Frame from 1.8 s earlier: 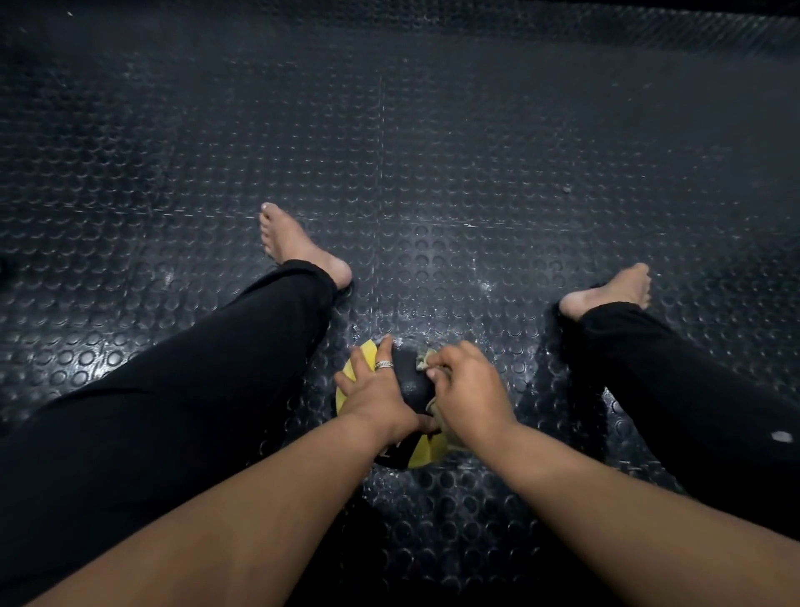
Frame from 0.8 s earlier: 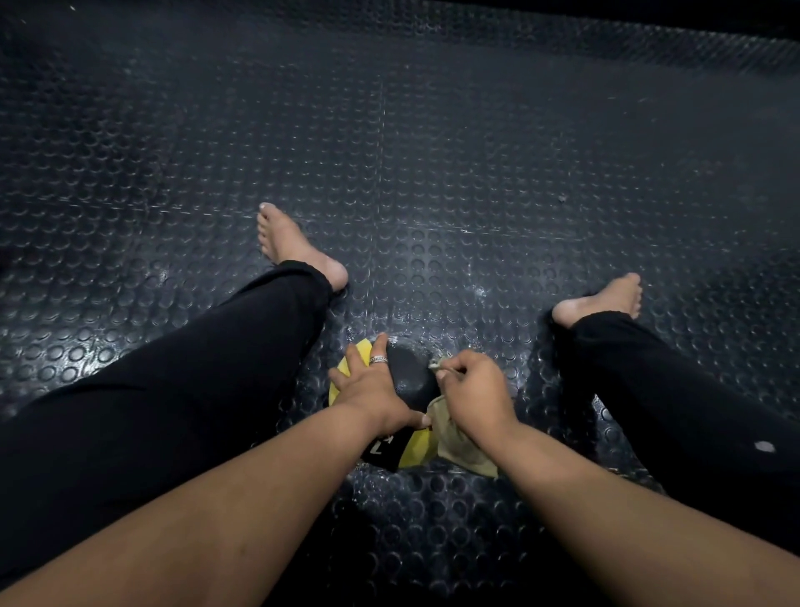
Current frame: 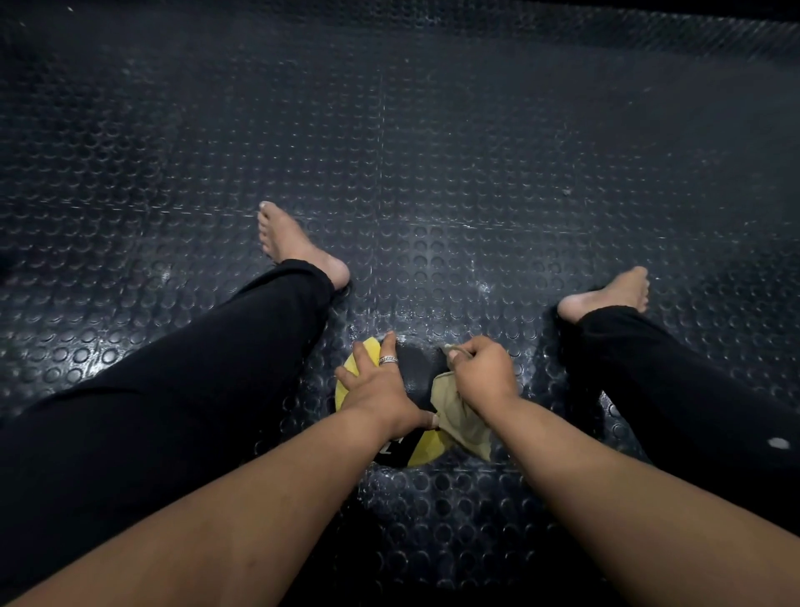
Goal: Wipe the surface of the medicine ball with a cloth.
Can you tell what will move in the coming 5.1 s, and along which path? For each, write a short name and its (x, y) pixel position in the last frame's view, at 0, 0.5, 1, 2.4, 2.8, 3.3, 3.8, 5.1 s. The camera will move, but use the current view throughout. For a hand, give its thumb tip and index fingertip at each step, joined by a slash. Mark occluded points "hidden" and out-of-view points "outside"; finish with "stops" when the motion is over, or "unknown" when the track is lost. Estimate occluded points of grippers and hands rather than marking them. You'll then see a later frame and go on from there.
olive green cloth: (458, 413) (458, 422) (459, 424) (448, 404) (451, 390) (452, 391) (459, 395) (469, 418)
left hand: (439, 419)/(388, 326) (438, 423)/(388, 327) (438, 424)/(389, 328) (441, 424)/(391, 326) (445, 426)/(396, 328) (448, 427)/(399, 330) (450, 435)/(404, 334) (440, 415)/(388, 330)
right hand: (454, 347)/(451, 355) (449, 358)/(446, 359) (454, 360)/(451, 363) (435, 352)/(429, 349) (439, 335)/(435, 336) (442, 334)/(437, 337) (448, 341)/(444, 345) (455, 367)/(453, 354)

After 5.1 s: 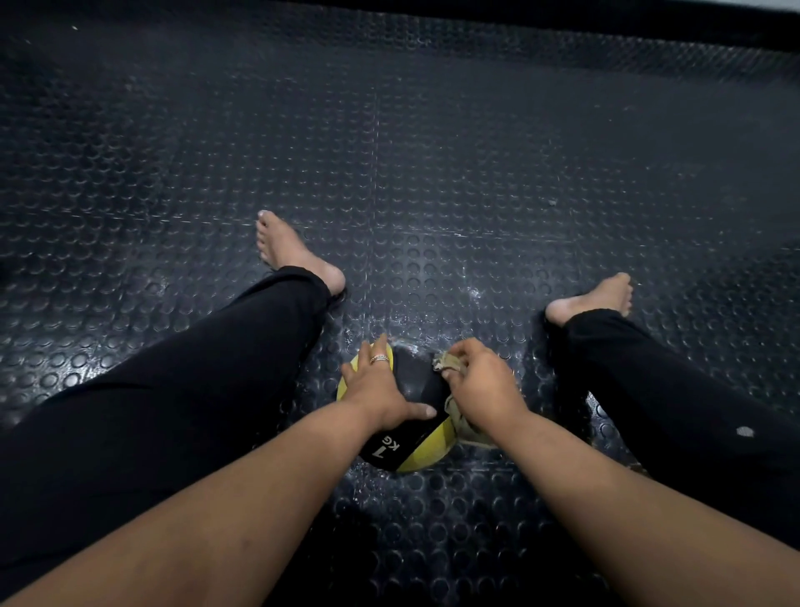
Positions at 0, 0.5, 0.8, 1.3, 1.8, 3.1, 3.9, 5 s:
left hand: (433, 412)/(383, 331) (437, 418)/(390, 333) (443, 421)/(395, 334) (448, 420)/(400, 334) (451, 422)/(406, 335) (451, 432)/(415, 340) (442, 427)/(409, 337) (431, 427)/(402, 337)
right hand: (447, 365)/(445, 353) (442, 353)/(439, 352) (446, 347)/(441, 349) (449, 346)/(444, 349) (451, 346)/(447, 352) (442, 356)/(439, 358) (429, 364)/(427, 363) (455, 364)/(450, 366)

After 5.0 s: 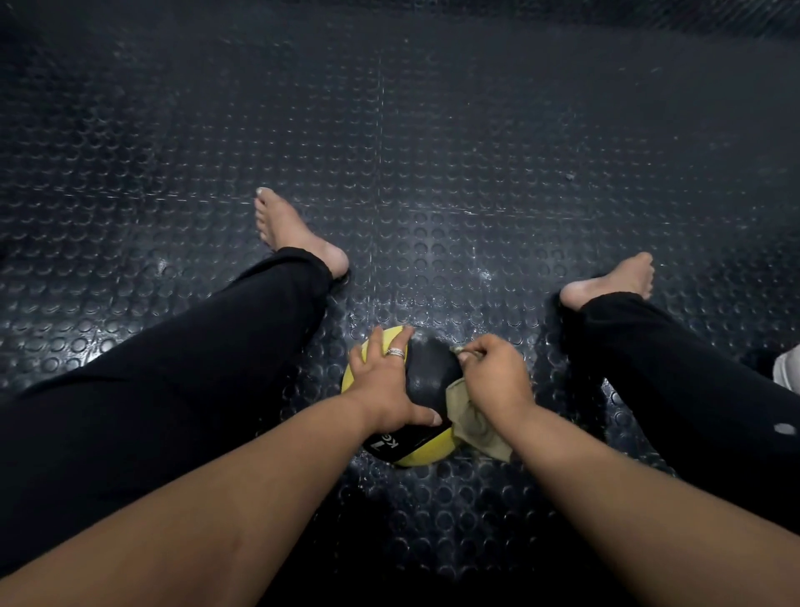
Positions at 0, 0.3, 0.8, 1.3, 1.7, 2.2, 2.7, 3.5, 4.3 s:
black and yellow medicine ball: (405, 397) (409, 399) (416, 406) (419, 406) (418, 404) (419, 404) (418, 404) (412, 396) (432, 390)
olive green cloth: (471, 419) (469, 433) (472, 425) (466, 427) (465, 421) (466, 415) (462, 417) (495, 448) (515, 451)
left hand: (438, 418)/(408, 323) (451, 422)/(416, 326) (449, 436)/(410, 335) (460, 437)/(424, 335) (455, 430)/(422, 332) (459, 435)/(426, 335) (454, 433)/(424, 332) (432, 372)/(396, 322) (440, 389)/(401, 329)
right hand: (464, 352)/(459, 354) (454, 363)/(452, 365) (453, 362)/(448, 364) (460, 357)/(452, 360) (451, 352)/(447, 356) (447, 344)/(446, 350) (441, 351)/(442, 353) (496, 398)/(485, 399) (501, 396)/(491, 379)

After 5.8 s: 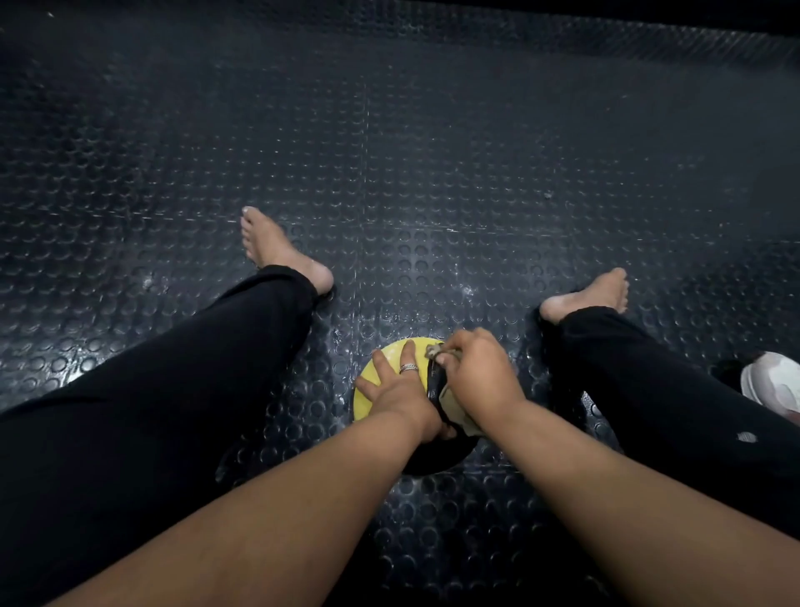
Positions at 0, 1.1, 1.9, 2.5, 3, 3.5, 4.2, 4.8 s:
black and yellow medicine ball: (416, 405) (414, 405) (413, 402) (412, 405) (411, 398) (414, 399) (416, 404) (426, 423)
olive green cloth: (455, 408) (457, 422) (448, 406) (457, 430) (451, 418) (501, 403) (485, 445) (488, 445)
left hand: (446, 432)/(408, 337) (434, 428)/(398, 336) (436, 417)/(402, 334) (425, 420)/(404, 337) (420, 404)/(404, 330) (446, 411)/(402, 332) (447, 411)/(405, 336) (444, 435)/(412, 356)
right hand: (443, 349)/(442, 348) (434, 364)/(437, 364) (423, 349)/(421, 353) (446, 367)/(442, 366) (442, 349)/(439, 348) (453, 363)/(457, 366) (465, 387)/(465, 380) (475, 388)/(472, 377)

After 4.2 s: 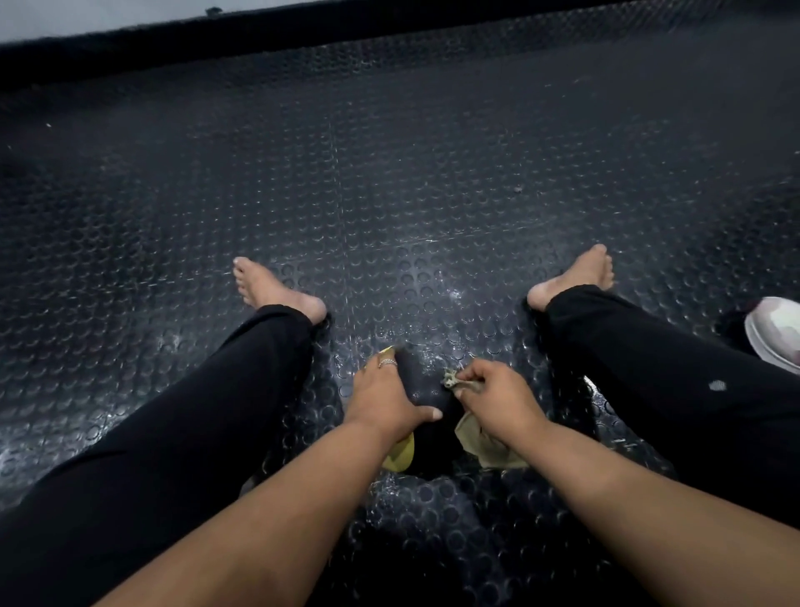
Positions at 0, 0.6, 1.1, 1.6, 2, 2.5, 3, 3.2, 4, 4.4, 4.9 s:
black and yellow medicine ball: (412, 411) (424, 427) (429, 423) (432, 419) (432, 417) (434, 413) (430, 415) (428, 416) (426, 417) stops
olive green cloth: (482, 438) (486, 438) (486, 427) (479, 425) (474, 430) (470, 411) (465, 400) (466, 422) (452, 420) (454, 416) (457, 423)
left hand: (441, 412)/(393, 349) (441, 435)/(403, 366) (457, 413)/(414, 351) (459, 409)/(421, 357) (456, 409)/(419, 356) (451, 399)/(422, 368) (450, 403)/(418, 364) (449, 403)/(419, 365) (438, 403)/(417, 367) (440, 402)/(415, 362) (440, 415)/(409, 361)
right hand: (455, 386)/(454, 380) (465, 385)/(462, 375) (466, 372)/(465, 367) (458, 376)/(447, 370) (453, 378)/(444, 374) (451, 350)/(448, 348) (448, 347)/(444, 345) (448, 369)/(440, 367) (435, 369)/(434, 370) (434, 362)/(437, 361) (430, 366)/(432, 366)

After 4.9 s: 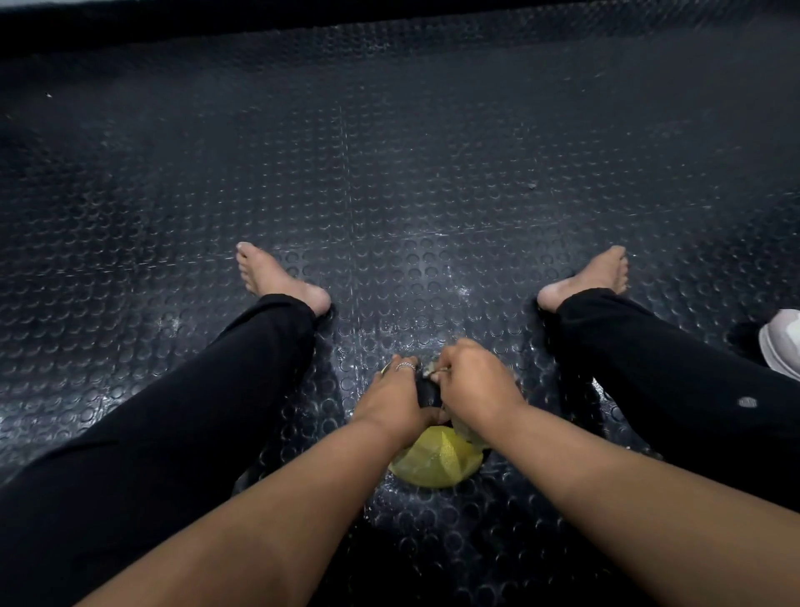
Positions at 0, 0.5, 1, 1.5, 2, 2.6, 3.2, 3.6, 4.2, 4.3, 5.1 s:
black and yellow medicine ball: (428, 421) (426, 421) (430, 419) (426, 424) (428, 422) (432, 421) (425, 422) (424, 434) (417, 433) stops
olive green cloth: (464, 426) (463, 418) (478, 409) (461, 451) (451, 443) (474, 413) (484, 415) (492, 434) (473, 444) (471, 443) (473, 436)
left hand: (446, 416)/(415, 358) (448, 417)/(415, 359) (451, 417)/(417, 363) (440, 423)/(418, 351) (440, 403)/(424, 352) (455, 418)/(429, 357) (438, 421)/(418, 356) (442, 448)/(405, 364) (427, 444)/(396, 369) (428, 441)/(397, 367) (430, 439)/(398, 363)
right hand: (438, 365)/(440, 365) (434, 363)/(439, 365) (461, 359)/(464, 361) (438, 385)/(438, 384) (442, 376)/(440, 375) (459, 353)/(460, 357) (460, 360)/(463, 360) (479, 375)/(478, 376) (460, 385)/(458, 386) (458, 382)/(455, 381) (461, 371)/(461, 376)

